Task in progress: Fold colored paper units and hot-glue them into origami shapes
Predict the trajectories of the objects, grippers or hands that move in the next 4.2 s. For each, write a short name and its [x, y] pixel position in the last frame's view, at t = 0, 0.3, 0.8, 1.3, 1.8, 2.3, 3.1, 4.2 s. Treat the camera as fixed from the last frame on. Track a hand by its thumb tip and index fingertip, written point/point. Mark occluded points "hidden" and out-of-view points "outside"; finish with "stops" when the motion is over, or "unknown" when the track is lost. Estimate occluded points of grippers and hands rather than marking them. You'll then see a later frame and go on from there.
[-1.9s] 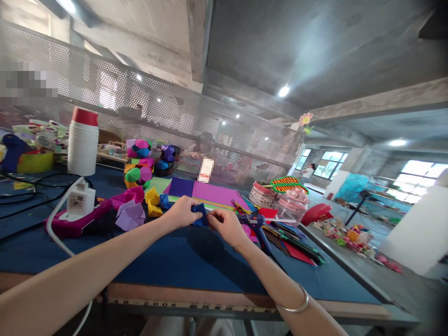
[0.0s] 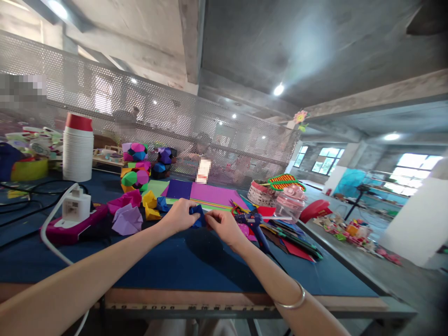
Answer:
blue hot glue gun: [251, 219] [251, 219] [251, 219] [251, 219] [251, 219] [251, 219] [251, 219] [245, 198]
left hand: [199, 214]/[199, 217] [200, 215]/[198, 218] [197, 207]/[195, 211] [202, 211]/[204, 206] [207, 213]/[206, 211] [204, 213]/[205, 214] [205, 215]/[204, 216] [197, 210]/[197, 211]
right hand: [205, 216]/[204, 224] [207, 218]/[205, 224] [202, 216]/[197, 226] [202, 217]/[201, 224] [210, 212]/[206, 215] [208, 216]/[206, 214] [227, 211]/[218, 211] [234, 202]/[232, 204]

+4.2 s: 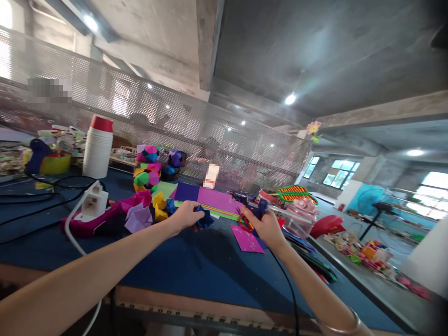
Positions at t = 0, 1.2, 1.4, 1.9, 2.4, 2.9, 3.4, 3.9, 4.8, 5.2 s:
dark blue origami piece: [204, 218] [203, 219] [203, 219] [202, 219] [202, 218] [202, 217] [202, 217] [203, 219] [208, 229] [207, 236]
blue hot glue gun: [256, 208] [230, 226] [230, 226] [230, 227] [231, 226] [232, 226] [254, 223] [259, 230] stops
left hand: [205, 215]/[205, 217] [203, 217]/[202, 219] [202, 216]/[203, 219] [202, 216]/[201, 218] [202, 214]/[199, 217] [202, 212]/[198, 216] [204, 212]/[203, 215] [205, 216]/[204, 219] [215, 226]/[214, 228] [216, 234]/[216, 235]
right hand: [244, 211]/[241, 212] [225, 232]/[226, 226] [225, 231]/[227, 226] [225, 231]/[227, 226] [225, 231]/[228, 226] [227, 231]/[230, 227] [249, 228]/[249, 228] [264, 246]/[268, 249] [219, 226]/[219, 231] [218, 232]/[218, 237]

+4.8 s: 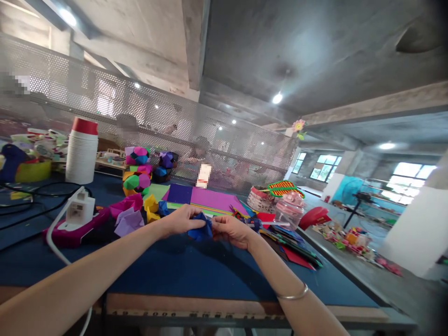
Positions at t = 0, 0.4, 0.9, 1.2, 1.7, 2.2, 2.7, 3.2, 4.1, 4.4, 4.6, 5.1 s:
dark blue origami piece: [201, 228] [200, 234] [198, 237] [196, 236] [195, 229] [197, 227] [197, 223] [197, 224] [196, 219] [200, 222] stops
left hand: [208, 225]/[207, 226] [208, 232]/[209, 233] [204, 234]/[207, 235] [200, 233]/[205, 235] [199, 230]/[202, 231] [199, 227]/[202, 228] [200, 223]/[202, 223] [201, 226]/[202, 226] [199, 215]/[200, 212] [198, 217]/[200, 213] [196, 222]/[200, 213] [203, 221]/[201, 224]
right hand: [211, 224]/[212, 230] [210, 230]/[211, 235] [206, 235]/[207, 240] [205, 234]/[207, 240] [207, 229]/[206, 235] [207, 231]/[204, 231] [205, 225]/[206, 228] [205, 223]/[208, 231] [207, 221]/[206, 233] [204, 228]/[208, 235] [208, 224]/[208, 224] [209, 224]/[208, 220]

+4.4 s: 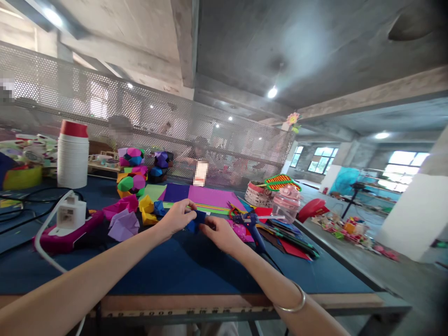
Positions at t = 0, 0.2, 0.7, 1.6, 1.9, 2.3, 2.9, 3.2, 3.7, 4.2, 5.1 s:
dark blue origami piece: [196, 220] [197, 218] [196, 220] [199, 222] [198, 223] [200, 221] [196, 220] [196, 219] [194, 218] [195, 218] [189, 212]
blue hot glue gun: [247, 219] [247, 219] [247, 219] [247, 219] [247, 219] [247, 219] [247, 219] [247, 219] [247, 219] [246, 221] [219, 217]
left hand: [194, 214]/[196, 211] [192, 220]/[196, 211] [199, 219]/[197, 221] [206, 222]/[205, 216] [210, 219]/[208, 219] [207, 217]/[205, 219] [201, 213]/[200, 217] [202, 213]/[199, 218] [200, 212]/[198, 216] [202, 212]/[199, 216] [196, 209]/[193, 212]
right hand: [200, 225]/[204, 232] [204, 222]/[204, 222] [205, 221]/[204, 218] [208, 214]/[206, 216] [210, 214]/[208, 215] [213, 210]/[209, 215] [243, 238]/[237, 233] [266, 240]/[258, 233] [290, 241]/[283, 231] [239, 229]/[244, 227] [213, 224]/[215, 221]

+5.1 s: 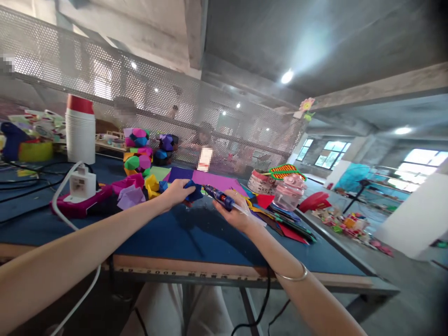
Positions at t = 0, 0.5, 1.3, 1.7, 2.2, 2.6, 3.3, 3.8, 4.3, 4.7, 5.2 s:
blue hot glue gun: [222, 198] [218, 200] [218, 202] [217, 201] [217, 201] [217, 201] [224, 198] [245, 199] [245, 202] [248, 200] [248, 200]
right hand: [216, 202]/[218, 200] [213, 206]/[215, 202] [213, 206]/[216, 204] [212, 206]/[216, 205] [213, 206]/[217, 205] [213, 206]/[217, 205] [219, 202]/[221, 197] [239, 201]/[241, 204] [250, 215]/[251, 214] [220, 190]/[216, 193] unknown

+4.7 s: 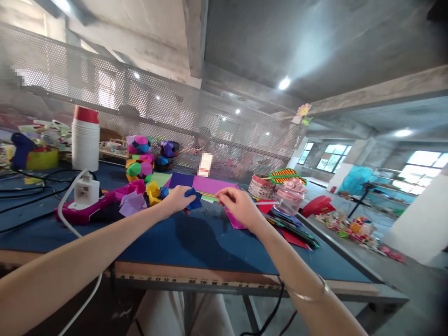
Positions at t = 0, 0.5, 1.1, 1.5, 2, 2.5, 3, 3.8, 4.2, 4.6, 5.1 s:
left hand: [198, 198]/[196, 200] [199, 197]/[198, 199] [205, 201]/[203, 200] [201, 201]/[200, 201] [197, 203]/[200, 202] [198, 203]/[198, 202] [198, 198]/[198, 199] [194, 201]/[201, 200] [193, 197]/[194, 197] [191, 192]/[191, 191] [198, 198]/[200, 192]

